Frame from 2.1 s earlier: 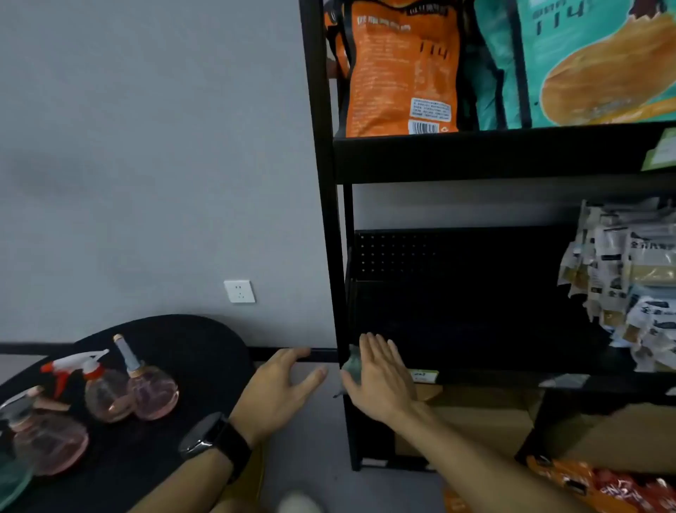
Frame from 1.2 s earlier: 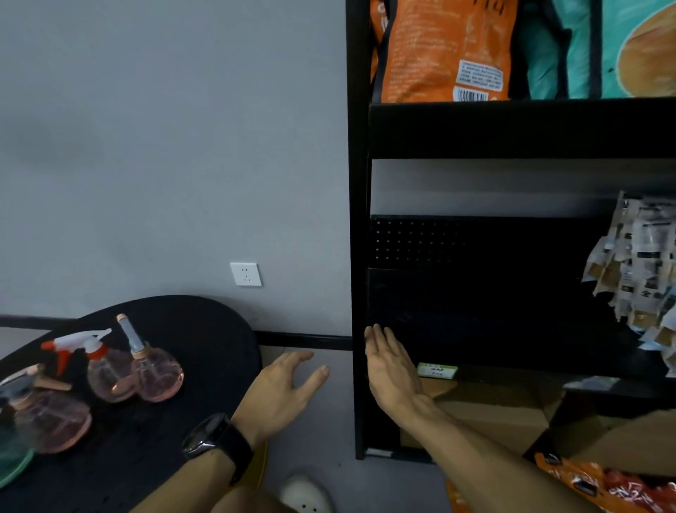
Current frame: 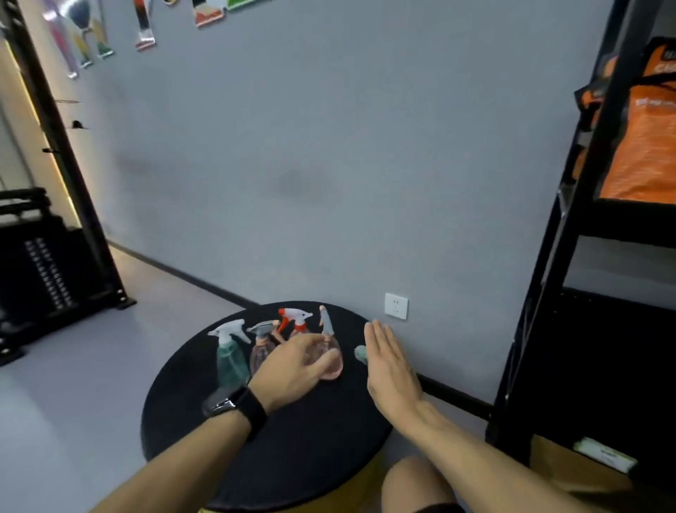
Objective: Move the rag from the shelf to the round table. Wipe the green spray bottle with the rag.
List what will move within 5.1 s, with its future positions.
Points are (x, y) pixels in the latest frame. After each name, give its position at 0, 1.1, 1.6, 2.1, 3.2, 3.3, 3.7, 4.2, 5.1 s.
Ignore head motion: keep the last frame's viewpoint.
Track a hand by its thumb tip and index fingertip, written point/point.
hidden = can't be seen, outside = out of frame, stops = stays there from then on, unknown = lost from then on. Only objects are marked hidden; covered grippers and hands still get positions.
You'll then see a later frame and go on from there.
green rag: (361, 354) (292, 390) (272, 398) (265, 395) (259, 393) (262, 391) (274, 387) (290, 394) (239, 416)
green spray bottle: (231, 360) (231, 360) (231, 360) (231, 360) (230, 368) (229, 367) (234, 389) (256, 415) (244, 395)
left hand: (337, 348)/(327, 336) (270, 393)/(260, 381) (252, 396)/(243, 391) (232, 368)/(218, 361) (231, 345)/(224, 353) (230, 344)/(223, 351) (231, 361)/(227, 365) (246, 378)/(245, 375) (240, 368)/(253, 376)
right hand: (384, 358)/(375, 313) (305, 396)/(303, 353) (288, 405)/(283, 370) (279, 398)/(276, 366) (269, 397)/(270, 365) (273, 394)/(273, 363) (286, 392)/(285, 362) (299, 397)/(298, 370) (239, 437)/(237, 388)

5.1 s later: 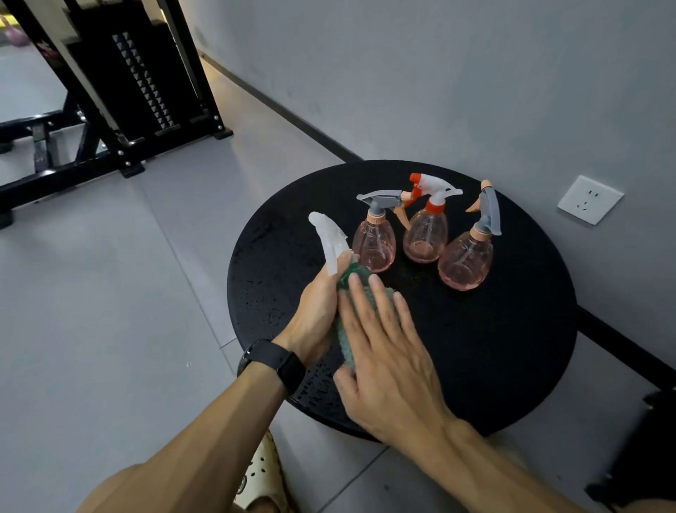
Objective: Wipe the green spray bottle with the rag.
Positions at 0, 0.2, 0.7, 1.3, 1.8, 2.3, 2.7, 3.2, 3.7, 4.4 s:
green rag: (348, 333) (355, 318) (354, 320) (340, 311) (352, 320) (354, 334) (366, 306) (366, 313) (340, 317) (366, 321)
green spray bottle: (349, 283) (350, 292) (347, 287) (339, 286) (350, 294) (354, 288) (352, 290) (352, 293) (328, 303) (365, 283)
left hand: (353, 257)/(370, 273) (365, 257)/(369, 272) (352, 246)/(343, 266) (352, 255)/(359, 269) (363, 259)/(373, 268) (350, 243)/(361, 257) (358, 242)/(362, 266) (352, 246)/(368, 267) (317, 266)/(354, 280) (356, 271)/(396, 286)
right hand: (344, 363)/(348, 290) (343, 333)/(365, 270) (356, 339)/(365, 285) (344, 325)/(348, 266) (344, 338)/(359, 272) (347, 356)/(364, 289) (344, 331)/(374, 258) (336, 343)/(369, 261) (311, 355)/(345, 264) (359, 333)/(377, 271)

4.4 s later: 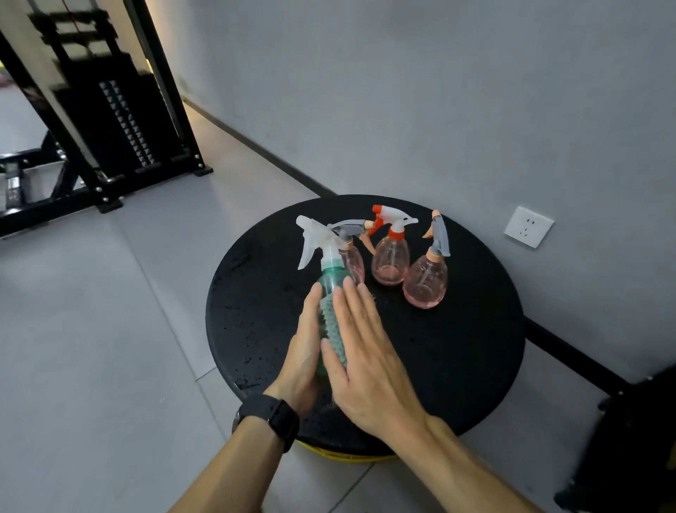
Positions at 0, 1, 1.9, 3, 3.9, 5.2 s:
green rag: (332, 326) (351, 279) (372, 306) (360, 324) (358, 316) (377, 298)
green spray bottle: (333, 296) (346, 293) (365, 319) (350, 318) (348, 316) (366, 322)
left hand: (324, 285)/(360, 298) (347, 279)/(375, 274) (366, 292)/(389, 289) (366, 284)/(361, 295) (346, 277)/(377, 285) (372, 298)/(383, 293)
right hand: (326, 336)/(341, 283) (344, 290)/(360, 250) (374, 285)/(385, 252) (359, 306)/(370, 269) (359, 308)/(372, 270) (378, 287)/(392, 253)

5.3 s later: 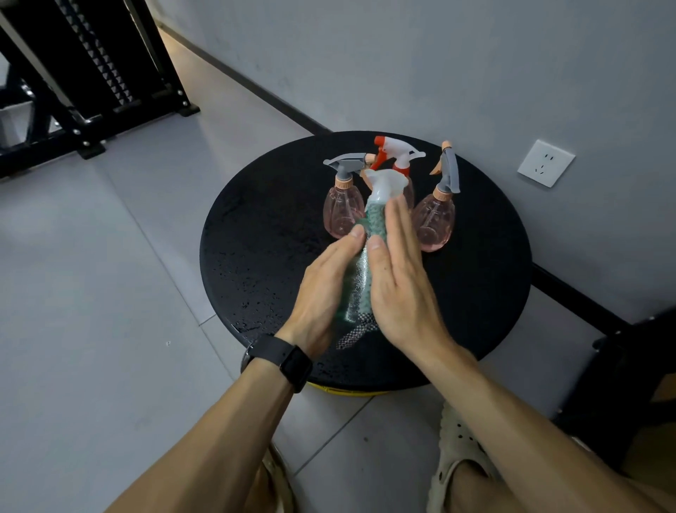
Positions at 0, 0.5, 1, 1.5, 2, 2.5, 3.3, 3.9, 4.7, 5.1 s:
green rag: (373, 241) (375, 228) (363, 261) (365, 240) (366, 241) (364, 252) (335, 236) (329, 244) (364, 259) (361, 263)
green spray bottle: (360, 264) (365, 263) (350, 247) (354, 256) (352, 251) (336, 247) (317, 246) (309, 236) (330, 243) (337, 247)
left hand: (367, 234)/(378, 233) (369, 228)/(388, 231) (345, 225)/(369, 222) (364, 231)/(383, 229) (360, 227)/(377, 226) (321, 214)/(359, 225) (305, 223)/(359, 218) (286, 223)/(352, 222) (320, 217)/(324, 216) (330, 214)/(336, 211)
right hand: (375, 234)/(393, 194) (379, 223)/(389, 187) (363, 243)/(380, 198) (368, 233)/(381, 194) (360, 231)/(375, 192) (370, 235)/(376, 198) (338, 261)/(333, 209) (329, 271)/(325, 220) (364, 235)/(358, 202) (358, 241)/(357, 206)

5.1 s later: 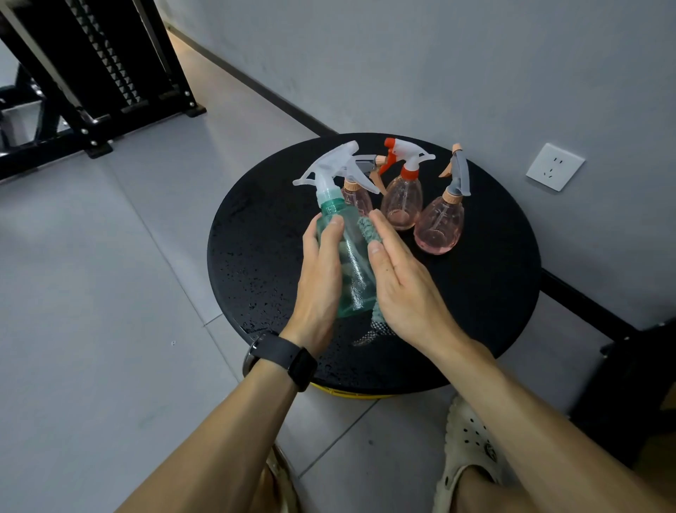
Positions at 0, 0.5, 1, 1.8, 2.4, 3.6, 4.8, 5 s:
green rag: (373, 264) (368, 238) (393, 235) (396, 217) (410, 211) (441, 219) (384, 229) (411, 240)
green spray bottle: (349, 249) (372, 278) (380, 274) (389, 291) (391, 285) (373, 276) (356, 271) (355, 271)
left hand: (343, 216)/(348, 213) (372, 236)/(379, 229) (400, 273)/(390, 246) (411, 296)/(407, 252) (407, 289)/(404, 249) (393, 284)/(377, 236) (363, 296)/(353, 244) (362, 295)/(354, 245)
right hand: (371, 242)/(370, 208) (373, 245)/(372, 205) (392, 229)/(391, 192) (410, 230)/(402, 189) (425, 227)/(423, 183) (456, 204)/(467, 165) (401, 240)/(389, 200) (420, 230)/(415, 193)

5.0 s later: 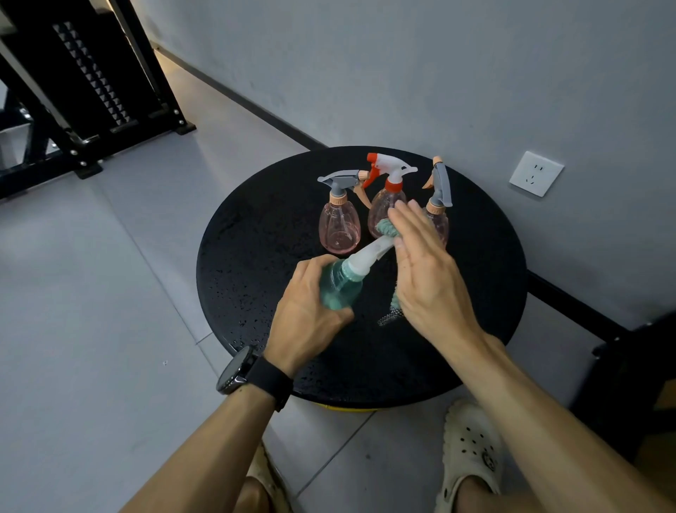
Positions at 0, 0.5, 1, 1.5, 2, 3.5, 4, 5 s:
green rag: (393, 254) (353, 248) (357, 245) (392, 247) (399, 266) (346, 264) (366, 269) (346, 257)
green spray bottle: (341, 286) (344, 289) (350, 291) (346, 288) (342, 295) (334, 296) (330, 292) (350, 335)
left hand: (349, 309)/(338, 260) (358, 309)/(342, 260) (370, 309)/(352, 260) (365, 306)/(344, 251) (359, 269)/(342, 268) (351, 265)/(328, 261) (337, 254)/(334, 256) (372, 275)/(379, 297)
right hand: (401, 243)/(395, 207) (372, 261)/(357, 221) (377, 255)/(364, 216) (401, 240)/(402, 199) (408, 227)/(405, 197) (354, 272)/(357, 228) (372, 259)/(377, 221) (362, 263)/(348, 228)

